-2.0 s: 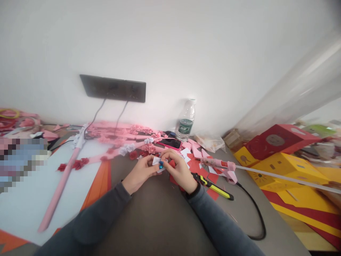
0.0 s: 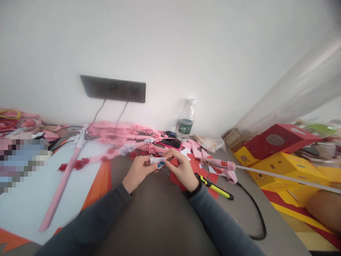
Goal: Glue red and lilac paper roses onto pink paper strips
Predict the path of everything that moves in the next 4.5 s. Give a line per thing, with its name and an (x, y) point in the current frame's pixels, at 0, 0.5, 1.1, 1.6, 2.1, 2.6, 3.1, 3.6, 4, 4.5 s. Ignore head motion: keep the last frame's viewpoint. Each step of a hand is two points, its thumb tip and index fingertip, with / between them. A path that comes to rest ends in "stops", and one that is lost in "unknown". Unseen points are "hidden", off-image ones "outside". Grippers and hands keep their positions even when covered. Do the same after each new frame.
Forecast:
left hand: (163, 164)/(162, 163) (160, 161)/(159, 160) (158, 161)/(154, 158) (159, 161)/(155, 157) (159, 160)/(158, 160) (156, 155)/(158, 155) (155, 153)/(152, 155) (158, 160)/(159, 159) (158, 160)/(160, 162) (159, 162)/(160, 165)
right hand: (162, 158)/(165, 162) (162, 158)/(158, 155) (162, 158)/(161, 158) (162, 158)/(161, 160) (162, 158)/(162, 161) (163, 157)/(164, 159) (164, 156)/(165, 159) (164, 155)/(165, 159) (162, 158)/(163, 159) (161, 158)/(163, 161)

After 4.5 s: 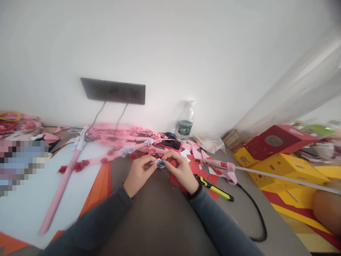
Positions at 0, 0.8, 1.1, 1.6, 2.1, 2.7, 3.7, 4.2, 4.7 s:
lilac paper piece for a rose: (159, 164) (159, 164) (159, 165) (159, 163) (160, 166) (159, 168) (159, 174) (162, 160) (160, 163)
left hand: (159, 163)/(160, 166) (157, 164)/(160, 166) (157, 162)/(160, 164) (153, 162)/(159, 161) (159, 165)/(162, 165) (160, 168)/(162, 168) (162, 172)/(162, 167) (161, 163)/(159, 156) (162, 165)/(160, 161)
right hand: (161, 160)/(163, 162) (161, 161)/(162, 161) (161, 161)/(162, 165) (160, 168)/(166, 164) (161, 165)/(161, 169) (162, 165)/(163, 168) (161, 173)/(159, 169) (162, 160)/(166, 158) (162, 161)/(167, 162)

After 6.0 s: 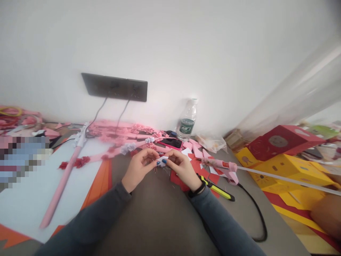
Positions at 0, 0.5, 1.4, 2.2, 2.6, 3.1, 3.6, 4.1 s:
left hand: (159, 160)/(158, 157) (158, 161)/(159, 158) (159, 163)/(160, 163) (158, 160)/(158, 156) (160, 161)/(158, 163) (153, 161)/(152, 167) (159, 162)/(163, 162) (160, 161)/(158, 162)
right hand: (163, 160)/(164, 158) (164, 159)/(164, 160) (161, 161)/(163, 164) (162, 159)/(163, 161) (164, 159)/(165, 160) (164, 159)/(166, 159) (164, 158)/(166, 165) (165, 162)/(167, 167)

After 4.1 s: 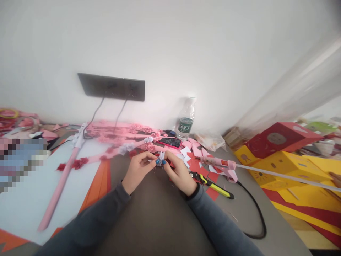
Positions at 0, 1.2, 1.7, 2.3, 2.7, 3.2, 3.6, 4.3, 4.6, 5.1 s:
left hand: (158, 161)/(156, 161) (153, 160)/(160, 159) (156, 160)/(159, 158) (155, 162)/(157, 163) (159, 164)/(156, 159) (159, 163)/(154, 159) (157, 161)/(156, 158) (158, 160)/(157, 160) (156, 158)/(153, 153) (159, 160)/(154, 155)
right hand: (164, 161)/(166, 167) (164, 163)/(161, 158) (164, 160)/(166, 165) (163, 163)/(164, 165) (164, 166)/(165, 167) (158, 161)/(162, 163) (160, 160)/(163, 160) (161, 158)/(164, 159) (160, 160)/(161, 159) (161, 160)/(162, 162)

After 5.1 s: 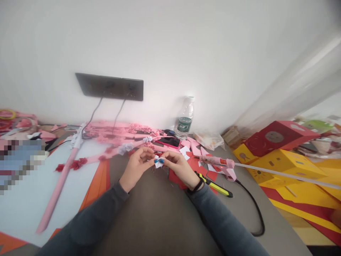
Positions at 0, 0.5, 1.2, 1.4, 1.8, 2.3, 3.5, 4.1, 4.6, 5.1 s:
left hand: (158, 159)/(153, 154) (157, 159)/(150, 152) (157, 158)/(152, 153) (158, 159)/(153, 155) (159, 159)/(155, 157) (158, 159)/(155, 155) (159, 157)/(161, 155) (158, 155)/(157, 163) (158, 156)/(159, 154) (157, 155)/(157, 166)

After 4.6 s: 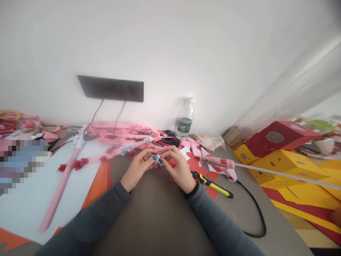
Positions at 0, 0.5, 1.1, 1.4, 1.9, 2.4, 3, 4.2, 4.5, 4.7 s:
left hand: (158, 156)/(159, 154) (157, 155)/(157, 167) (156, 155)/(159, 160) (158, 158)/(160, 156) (160, 161)/(161, 158) (161, 163)/(162, 159) (161, 160)/(160, 160) (160, 161)/(164, 163) (159, 159)/(163, 162) (158, 157)/(160, 159)

